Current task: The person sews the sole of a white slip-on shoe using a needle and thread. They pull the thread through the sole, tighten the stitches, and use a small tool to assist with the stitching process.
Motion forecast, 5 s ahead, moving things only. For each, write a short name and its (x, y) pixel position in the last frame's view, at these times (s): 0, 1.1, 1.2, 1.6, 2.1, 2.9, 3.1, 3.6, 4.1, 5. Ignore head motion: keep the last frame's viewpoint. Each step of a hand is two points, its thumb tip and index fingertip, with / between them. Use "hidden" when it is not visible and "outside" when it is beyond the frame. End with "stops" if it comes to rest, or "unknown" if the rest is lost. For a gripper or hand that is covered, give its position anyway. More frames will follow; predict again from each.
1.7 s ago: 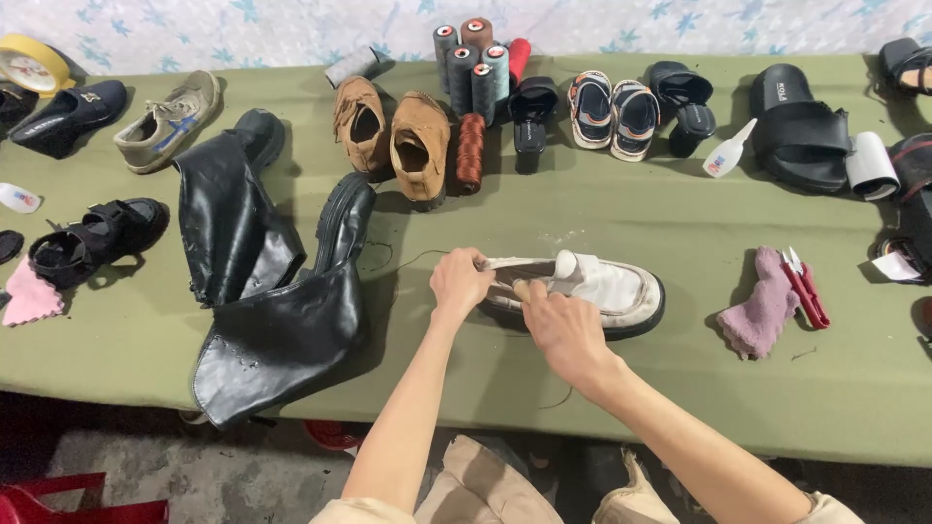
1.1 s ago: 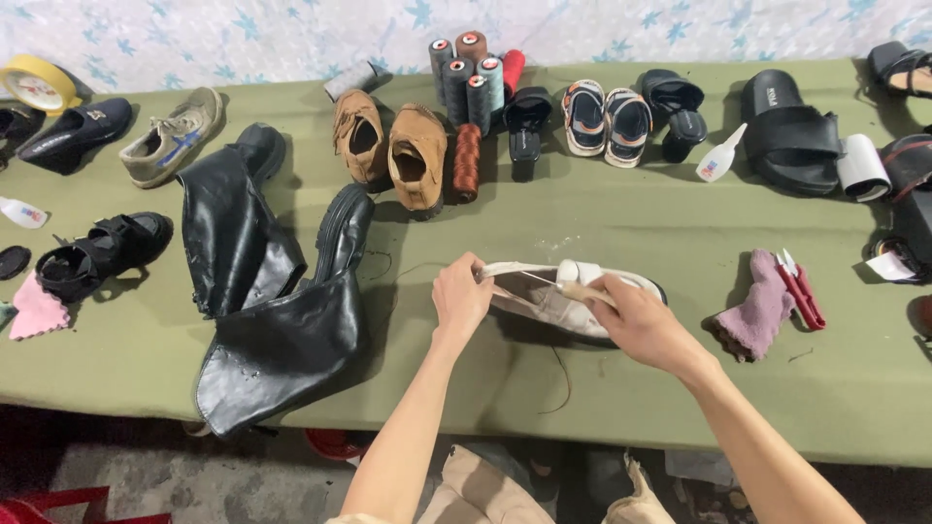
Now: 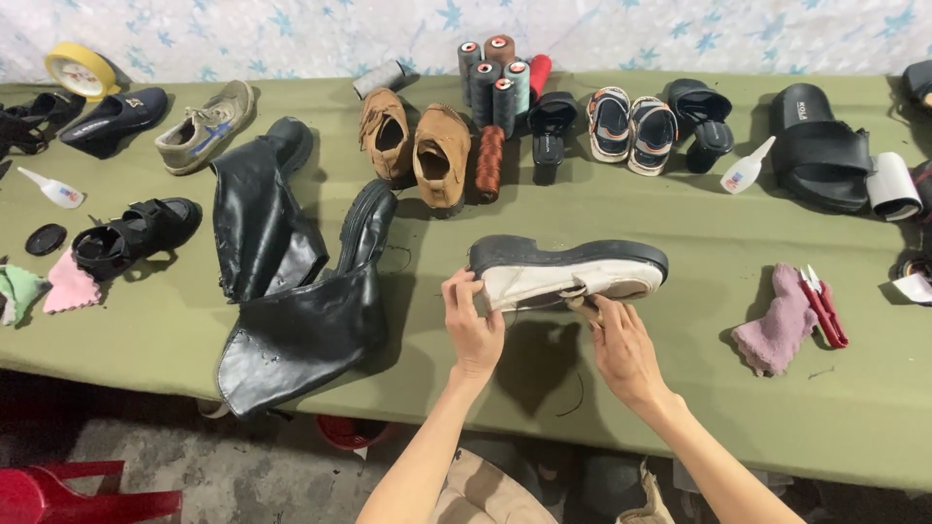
white slip-on shoe with black sole: (565, 274) (583, 317) (584, 314) (588, 315) (586, 315) (591, 319) (587, 323) (582, 321) (586, 306) (564, 268)
wooden-handled stitching awl: (582, 307) (560, 302) (558, 300) (545, 292) (539, 287) hidden hidden hidden hidden (541, 302)
left hand: (486, 297)/(480, 293) (500, 271)/(501, 264) (503, 268)/(505, 265) (504, 271)/(507, 268) (502, 272)/(506, 269) (501, 271)/(504, 267) (500, 273)/(504, 274) (512, 278)/(503, 274) (516, 287)/(506, 273) (511, 293)/(499, 286)
right hand: (598, 325)/(594, 302) (567, 314)/(572, 303) (562, 316)/(570, 308) (551, 303)/(560, 302) (546, 297)/(556, 300) (535, 286)/(550, 297) (537, 280)/(550, 296) (538, 274)/(551, 288) (533, 276)/(546, 289) (544, 315)/(552, 291)

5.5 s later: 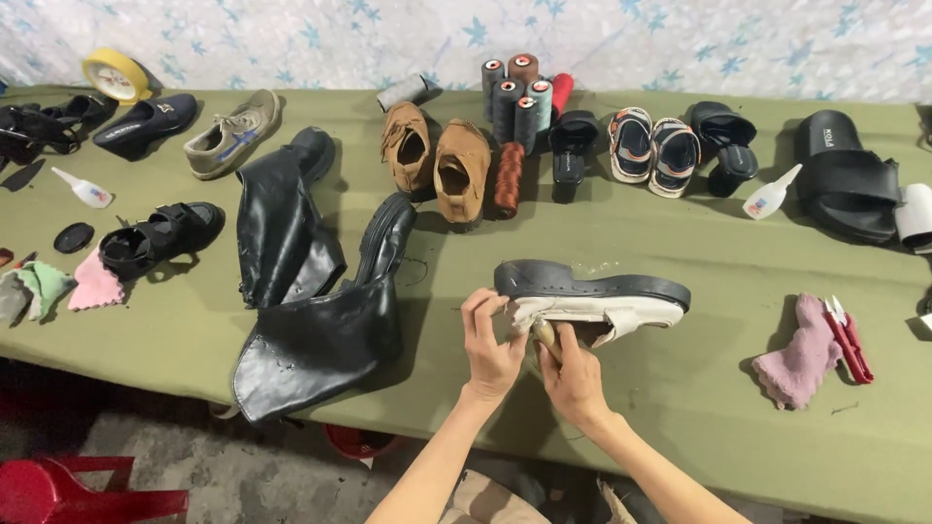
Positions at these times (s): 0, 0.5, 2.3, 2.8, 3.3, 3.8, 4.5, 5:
white slip-on shoe with black sole: (590, 301) (606, 302) (606, 321) (608, 319) (606, 319) (608, 321) (601, 323) (600, 323)
left hand: (517, 311)/(504, 302) (518, 325)/(504, 287) (512, 344)/(501, 304) (496, 292)/(502, 282) (494, 284)/(496, 278) stops
right hand: (545, 349)/(554, 342) (538, 345)/(551, 334) (543, 360)/(533, 341) (560, 328)/(537, 337) (535, 358)/(536, 339) (522, 348)/(530, 331) (527, 343)/(536, 356) (525, 343)/(536, 351)

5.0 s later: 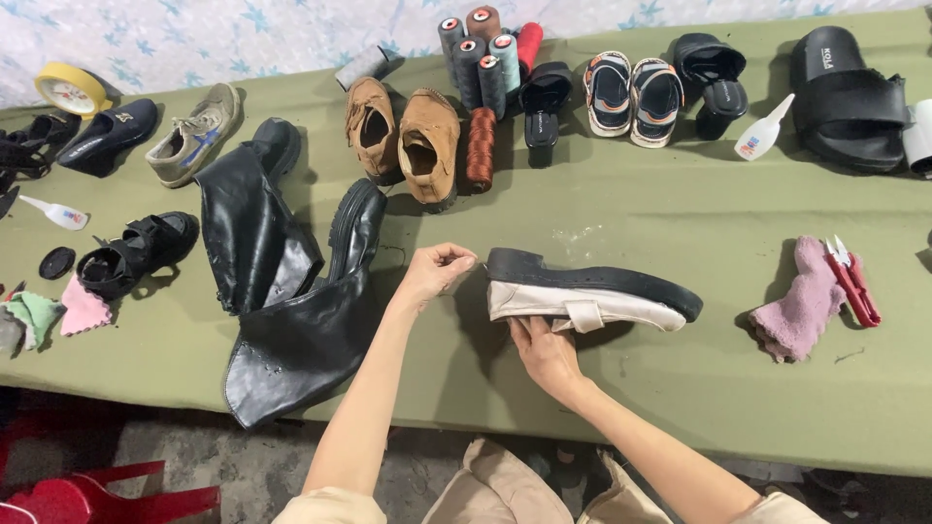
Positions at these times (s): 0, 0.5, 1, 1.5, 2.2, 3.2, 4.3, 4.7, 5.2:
white slip-on shoe with black sole: (588, 293) (592, 292) (592, 291) (593, 291) (598, 268) (534, 251) (534, 278) (570, 293) (589, 299)
wooden-handled stitching awl: hidden hidden hidden hidden hidden (569, 251) (491, 266) (498, 290) (518, 290)
thin brown sewing thread: (482, 263) (483, 264) (484, 265) (485, 262) (492, 256) (497, 180) (533, 351) hidden hidden
left hand: (473, 263)/(473, 259) (476, 265)/(473, 262) (479, 264)/(476, 260) (479, 261)/(478, 260) (489, 252)/(490, 249) (471, 182)/(493, 178) (477, 285)/(446, 237) (484, 295)/(475, 268) (497, 284)/(486, 258)
right hand: (511, 322)/(526, 327) (519, 319)/(526, 326) (513, 318)/(531, 328) (513, 319)/(533, 323) (549, 298)/(551, 325) (563, 239)/(570, 271) (490, 265)/(494, 288) (498, 289)/(505, 313) (519, 304)/(532, 304)

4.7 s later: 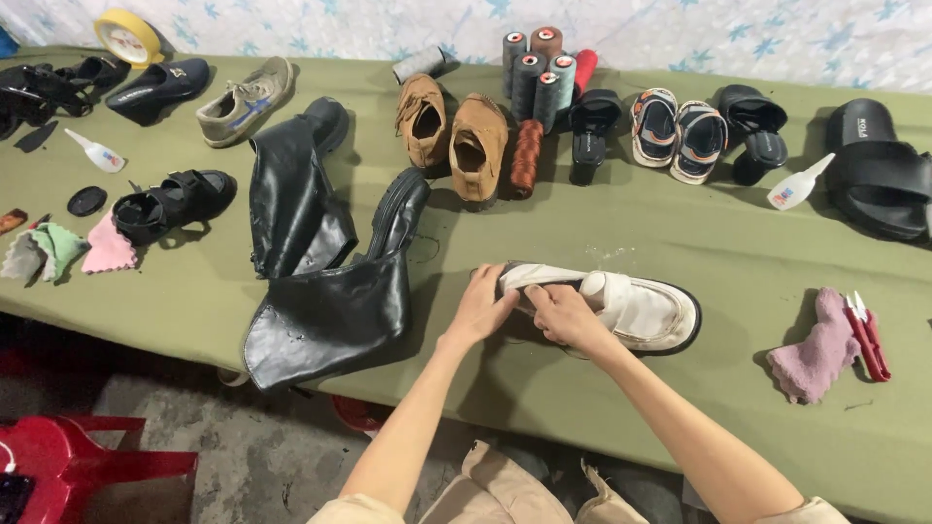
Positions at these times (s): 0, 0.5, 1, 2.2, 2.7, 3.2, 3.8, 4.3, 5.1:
white slip-on shoe with black sole: (600, 306) (620, 313) (615, 300) (614, 304) (615, 308) stops
wooden-handled stitching awl: (530, 293) (549, 296) (536, 299) (537, 294) (541, 293) (539, 293) (541, 293) (546, 296) (549, 296)
left hand: (518, 295)/(508, 269) (533, 286)/(523, 260) (525, 283)/(521, 244) (517, 273)/(528, 243) (520, 265)/(531, 243) (520, 262)/(533, 243) stops
right hand: (531, 291)/(534, 315) (549, 309)/(560, 312) (522, 296)/(534, 305) (532, 307)/(546, 312) (526, 303)/(531, 315) (544, 304)/(558, 311) (544, 308)/(560, 308) (533, 320)/(543, 325) (546, 329)/(545, 309)

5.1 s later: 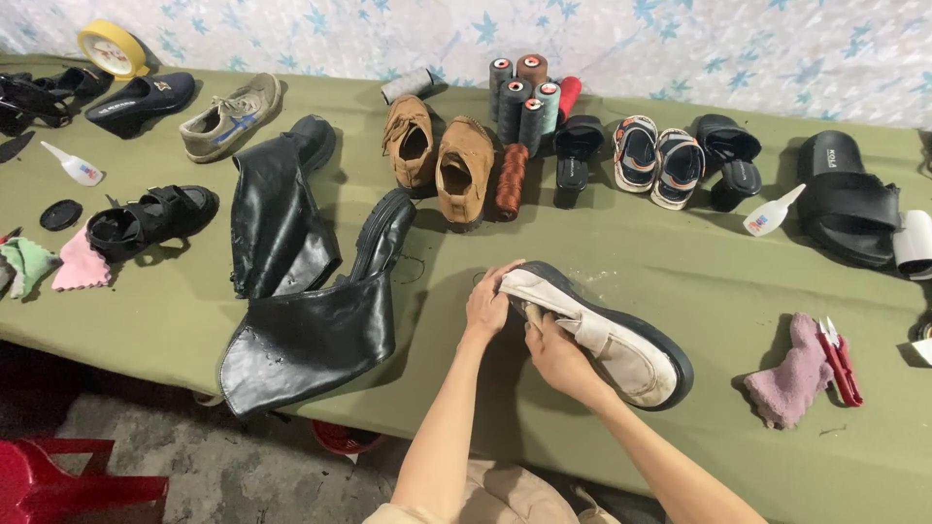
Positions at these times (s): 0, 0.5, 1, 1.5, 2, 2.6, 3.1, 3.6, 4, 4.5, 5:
white slip-on shoe with black sole: (597, 333) (599, 331) (593, 326) (563, 235) (563, 235) (571, 234) (583, 262) (574, 293) (569, 305) stops
wooden-handled stitching awl: (533, 314) (533, 312) (530, 334) (635, 313) (651, 319) (643, 318) (641, 318) (656, 331) (562, 275) (556, 275) (554, 272)
thin brown sewing thread: hidden hidden hidden hidden (535, 296) (535, 296) (535, 296) (535, 296) (535, 296) (471, 291) (471, 292)
left hand: (508, 278)/(524, 259) (510, 278)/(524, 260) (505, 273)/(516, 254) (473, 251)/(466, 224) (499, 265)/(472, 235) (530, 279)/(493, 220) (529, 305)/(522, 264) (506, 346)/(505, 326) (496, 344)/(490, 320) (492, 344)/(478, 320) (482, 340)/(480, 338)
right hand: (530, 348)/(529, 328) (530, 330)/(549, 322) (537, 351)/(536, 343) (625, 334)/(636, 341) (641, 330)/(650, 337) (634, 330)/(645, 336) (636, 335)/(646, 334) (656, 346)/(663, 349) (573, 288)/(573, 278) (568, 289)/(565, 274) (566, 287)/(567, 274)

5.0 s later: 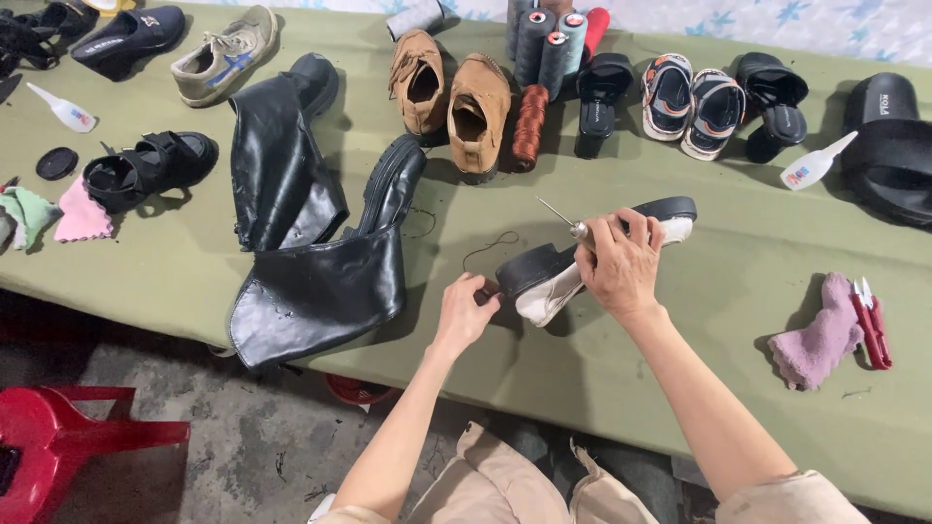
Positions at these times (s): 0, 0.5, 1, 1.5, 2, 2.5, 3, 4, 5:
white slip-on shoe with black sole: (585, 262) (584, 259) (582, 258) (582, 257) (583, 252) (583, 236) (597, 253) (597, 248) (599, 238)
wooden-handled stitching awl: (577, 229) (573, 224) (573, 223) (573, 221) (571, 215) (566, 194) (574, 200) (582, 184) (578, 168)
thin brown sewing thread: (485, 249) (486, 251) (493, 254) (498, 245) (445, 246) (450, 239) (466, 242) (496, 256) (499, 244)
left hand: (497, 299)/(495, 296) (498, 301)/(492, 288) (473, 274)/(477, 275) (445, 254)/(452, 261) (406, 217)/(416, 223) (401, 207)/(412, 210) (419, 206)/(428, 211) (499, 254)/(492, 237) (500, 237)/(499, 232)
right hand: (589, 245)/(590, 230) (585, 240)/(590, 230) (582, 238)/(589, 229) (582, 238)/(590, 228) (578, 227)/(592, 226) (570, 207)/(589, 208) (581, 208)/(602, 212) (594, 197)/(609, 197) (592, 181)/(605, 184)

